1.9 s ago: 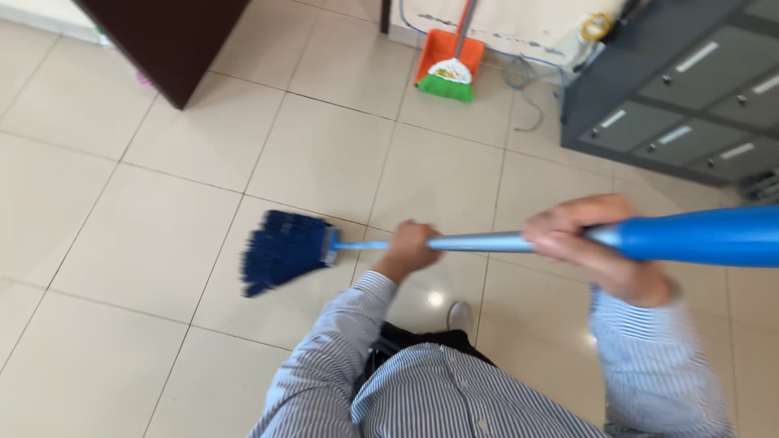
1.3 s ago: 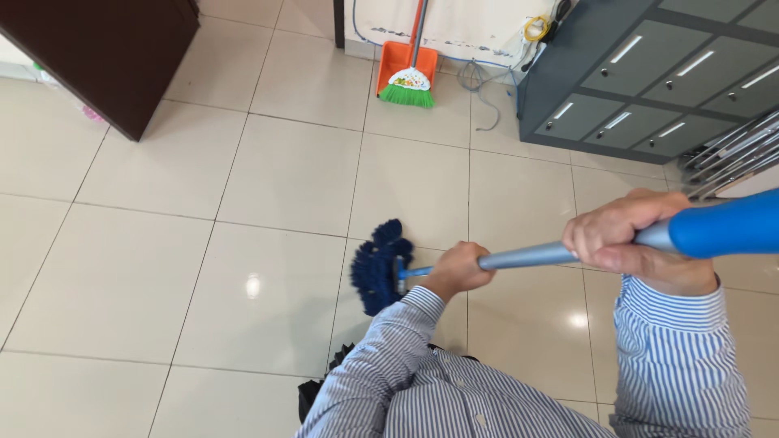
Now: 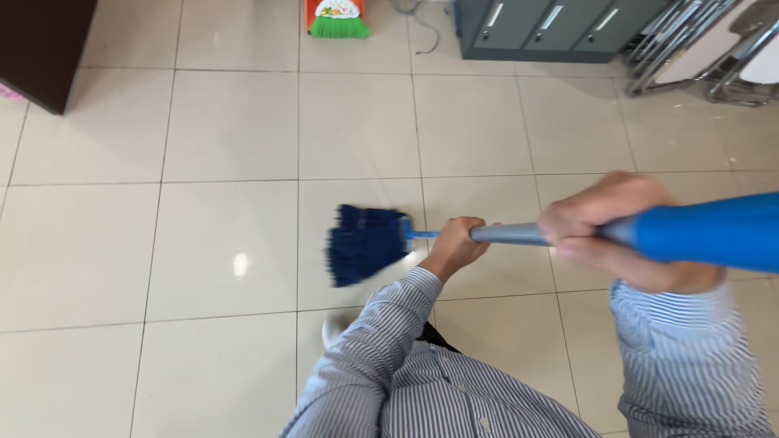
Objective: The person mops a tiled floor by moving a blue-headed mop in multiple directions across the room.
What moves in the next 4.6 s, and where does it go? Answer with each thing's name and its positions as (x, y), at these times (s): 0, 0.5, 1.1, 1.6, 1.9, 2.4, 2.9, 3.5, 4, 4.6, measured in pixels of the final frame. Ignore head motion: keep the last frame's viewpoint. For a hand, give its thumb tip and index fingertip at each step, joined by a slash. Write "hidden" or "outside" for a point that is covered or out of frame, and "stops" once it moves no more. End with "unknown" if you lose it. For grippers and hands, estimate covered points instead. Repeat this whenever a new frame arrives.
blue-headed mop with blue and silver handle: (484, 234) (464, 265) (214, 348) (381, 319) (468, 322) (444, 339) (282, 359) outside outside (225, 433)
left hand: (497, 230)/(476, 242) (462, 259)/(461, 261) (219, 338)/(215, 337) (395, 297)/(392, 299) (477, 301)/(471, 302) (445, 315)/(442, 314) (288, 343)/(283, 339) (454, 379)/(448, 382) (480, 404)/(477, 394) (236, 396)/(230, 393)
right hand: (566, 249)/(610, 253) (613, 295)/(634, 297) (260, 370)/(271, 371) (494, 353)/(499, 374) (536, 377)/(546, 393) (611, 410)/(619, 418) (353, 350)/(372, 366) outside outside outside

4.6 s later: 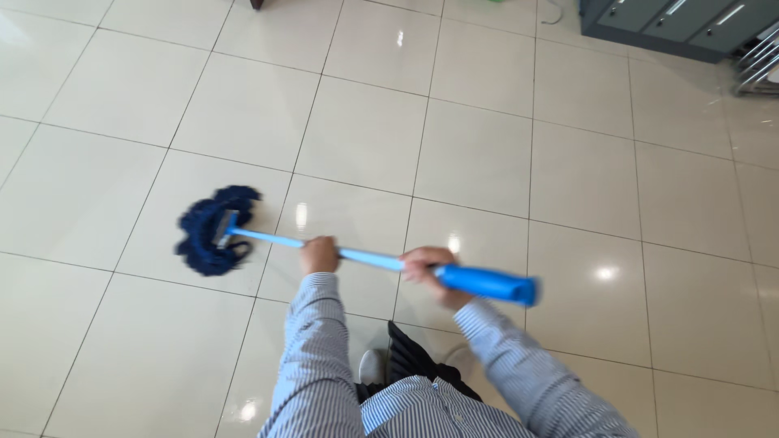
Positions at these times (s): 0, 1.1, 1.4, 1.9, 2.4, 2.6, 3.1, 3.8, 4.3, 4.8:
blue-headed mop with blue and silver handle: (346, 253) (533, 267) (541, 281) (356, 249) (341, 259) (388, 249) (454, 264) (355, 243) (298, 252) (403, 259)
left hand: (337, 253)/(332, 249) (540, 275)/(536, 271) (538, 292)/(535, 289) (355, 252)/(352, 254) (341, 269)/(333, 265) (400, 249)/(392, 256) (476, 272)/(469, 268) (364, 253)/(361, 252) (300, 259)/(297, 255) (429, 264)/(422, 274)
right hand: (413, 267)/(409, 271) (549, 284)/(579, 292) (711, 309)/(731, 322) (441, 234)/(443, 239) (415, 247)/(413, 259) (480, 232)/(491, 248) (434, 275)/(463, 280) (441, 233)/(453, 241) (357, 249)/(354, 258) (479, 244)/(485, 284)

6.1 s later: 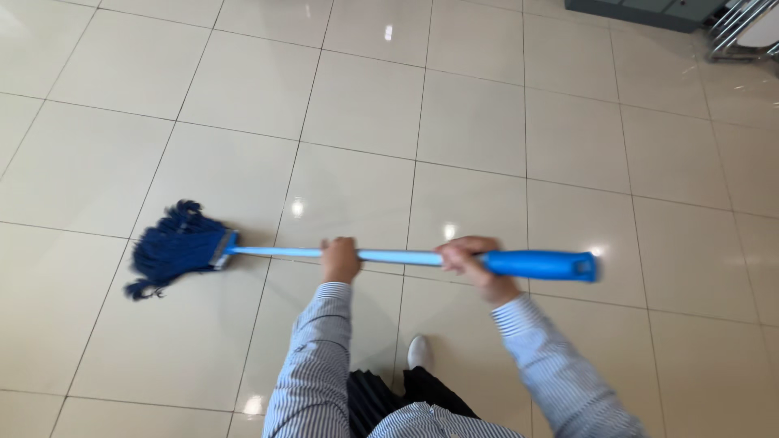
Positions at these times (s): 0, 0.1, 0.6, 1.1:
blue-headed mop with blue and silver handle: (366, 255) (407, 249) (552, 258) (461, 216)
left hand: (358, 258)/(351, 251) (403, 244)/(395, 246) (558, 250)/(547, 257) (449, 219)/(454, 213)
right hand: (452, 251)/(446, 262) (513, 243)/(509, 261) (695, 292)/(701, 314) (616, 208)/(607, 228)

